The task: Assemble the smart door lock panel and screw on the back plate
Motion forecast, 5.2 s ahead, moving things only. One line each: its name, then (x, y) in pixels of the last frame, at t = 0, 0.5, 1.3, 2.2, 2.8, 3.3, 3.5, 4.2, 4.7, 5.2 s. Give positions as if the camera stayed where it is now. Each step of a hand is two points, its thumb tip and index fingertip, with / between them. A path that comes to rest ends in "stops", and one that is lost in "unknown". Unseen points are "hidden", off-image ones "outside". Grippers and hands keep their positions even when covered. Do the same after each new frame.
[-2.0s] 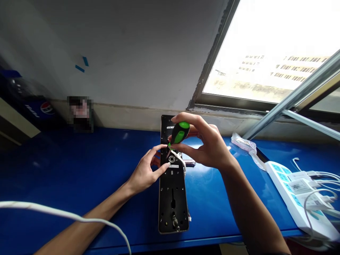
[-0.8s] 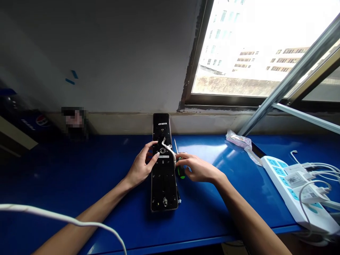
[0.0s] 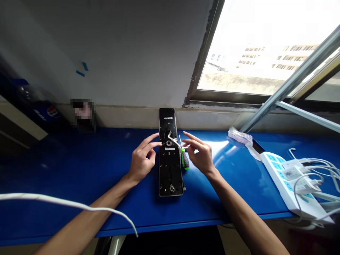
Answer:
green and black screwdriver: (184, 157) (184, 157) (184, 157) (184, 157) (184, 157) (184, 157) (185, 158) (186, 154) (186, 152) (202, 135)
left hand: (153, 149)/(162, 146) (151, 149)/(152, 151) (155, 147)/(148, 154) (160, 151)/(158, 158) (160, 151)/(157, 158) (160, 150)/(159, 156) (159, 149)/(160, 151) (158, 150)/(162, 148) stops
right hand: (191, 146)/(182, 145) (187, 149)/(183, 150) (183, 147)/(185, 144) (178, 153)/(178, 148) unknown

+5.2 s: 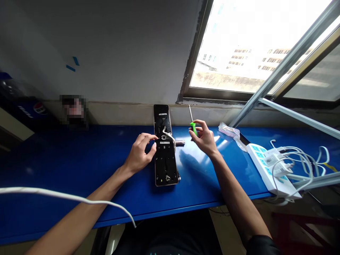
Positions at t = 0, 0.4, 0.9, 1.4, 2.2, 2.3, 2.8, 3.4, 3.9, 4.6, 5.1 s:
green and black screwdriver: (194, 128) (208, 125) (206, 159) (206, 179) (195, 176) (195, 173) (202, 171) (205, 170) (203, 169) (227, 158) (242, 152)
left hand: (155, 144)/(158, 140) (154, 143)/(158, 138) (170, 182)/(184, 172) (173, 187)/(179, 171) (172, 186)/(180, 172) (173, 186)/(180, 172) (173, 185)/(181, 171) (173, 185)/(180, 171) (173, 186)/(180, 171) (182, 173)/(186, 166) (191, 155)/(191, 158)
right hand: (189, 131)/(192, 123) (207, 123)/(215, 110) (189, 153)/(188, 143) (196, 173)/(180, 165) (195, 175)/(175, 163) (193, 174)/(181, 163) (197, 169)/(183, 156) (194, 169)/(186, 158) (195, 169)/(183, 156) (216, 159)/(209, 146) (228, 153)/(221, 139)

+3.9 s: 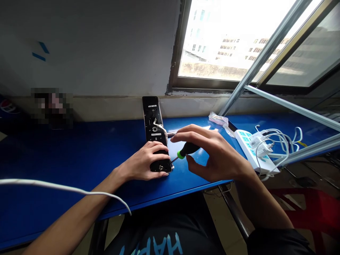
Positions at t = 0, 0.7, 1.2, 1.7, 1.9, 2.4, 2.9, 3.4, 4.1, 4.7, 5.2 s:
green and black screwdriver: (187, 149) (204, 140) (218, 136) (217, 136) (214, 136) (203, 133) (159, 150) (155, 156) (155, 158) (156, 156) (158, 156)
small black screw: hidden (174, 155) (179, 152) (182, 150) (183, 149) (182, 152) stops
left hand: (166, 175)/(172, 161) (174, 161)/(178, 155) (182, 145)/(183, 148) (182, 148)/(183, 150) (180, 149)/(182, 151) (159, 150)/(167, 148) (145, 172)/(154, 167) (147, 176)/(154, 169) (149, 178)/(154, 164) stops
right hand: (185, 155)/(172, 143) (203, 143)/(196, 131) (216, 138)/(208, 125) (214, 139)/(207, 127) (211, 138)/(204, 127) (197, 139)/(196, 120) (156, 153)/(146, 141) (147, 162)/(149, 153) (158, 165)/(136, 154) (158, 162)/(140, 150) (158, 158)/(142, 152)

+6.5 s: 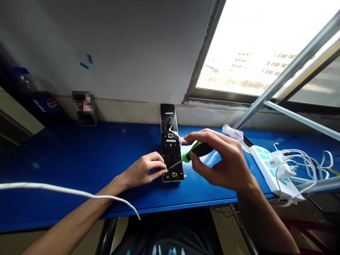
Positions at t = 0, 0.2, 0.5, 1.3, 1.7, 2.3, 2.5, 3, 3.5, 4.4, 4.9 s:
green and black screwdriver: (195, 151) (212, 144) (220, 146) (226, 148) (204, 137) (180, 132) (180, 130) (175, 133) (179, 133) (176, 133) (176, 132)
small black screw: (167, 170) (174, 168) (180, 165) (195, 160) stops
left hand: (165, 171)/(167, 171) (178, 160)/(179, 161) (192, 152)/(188, 158) (192, 152)/(189, 158) (160, 150)/(167, 148) (162, 159)/(166, 154) (164, 162)/(166, 154) (165, 161)/(164, 155) (165, 161)/(165, 153) stops
right hand: (194, 154)/(187, 142) (209, 146)/(203, 135) (216, 146)/(210, 138) (222, 148)/(217, 139) (198, 138)/(197, 126) (172, 130)/(179, 128) (170, 125)/(182, 127) (162, 128)/(178, 132) (174, 134)/(168, 128) (173, 137)/(164, 128) (170, 135)/(167, 131)

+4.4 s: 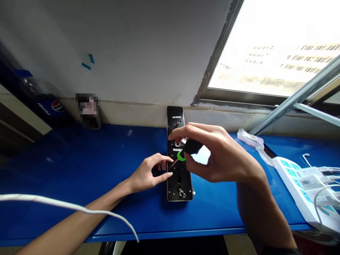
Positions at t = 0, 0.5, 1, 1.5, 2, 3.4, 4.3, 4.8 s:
green and black screwdriver: (188, 149) (187, 148) (186, 148) (188, 150) (188, 150) (241, 147) (249, 146) (247, 147)
left hand: (171, 174)/(172, 162) (171, 174)/(172, 163) (171, 174)/(172, 165) (171, 173)/(172, 164) (171, 173)/(172, 166) (204, 167)/(204, 173) stops
right hand: (183, 153)/(171, 141) (180, 151)/(175, 146) (181, 153)/(172, 143) (183, 153)/(171, 143) (183, 152)/(172, 145) (239, 152)/(228, 141) (245, 151)/(235, 140) (245, 151)/(234, 140)

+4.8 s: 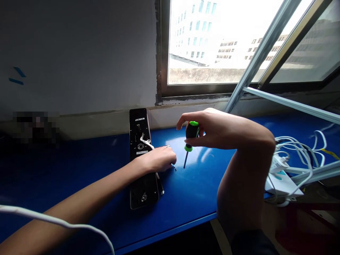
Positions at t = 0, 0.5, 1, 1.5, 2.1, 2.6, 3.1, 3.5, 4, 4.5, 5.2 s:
green and black screwdriver: (191, 137) (189, 137) (176, 134) (143, 130) (138, 131) (147, 133) (142, 139) stops
left hand: (172, 166)/(171, 169) (172, 167)/(170, 172) (149, 155)/(156, 151) (143, 168)/(147, 153) (144, 169)/(148, 153) (146, 170)/(145, 151) (145, 176)/(146, 154) (145, 177)/(145, 156) (144, 178)/(145, 156) (143, 174)/(147, 157) (141, 171)/(146, 158)
right hand: (189, 142)/(179, 133) (187, 142)/(178, 133) (174, 140)/(162, 127) (141, 135)/(135, 125) (136, 137)/(128, 128) (130, 137)/(145, 133) (135, 142)/(128, 138) (136, 145)/(120, 136) (133, 145)/(127, 137) (136, 144)/(122, 133) (134, 145)/(126, 135)

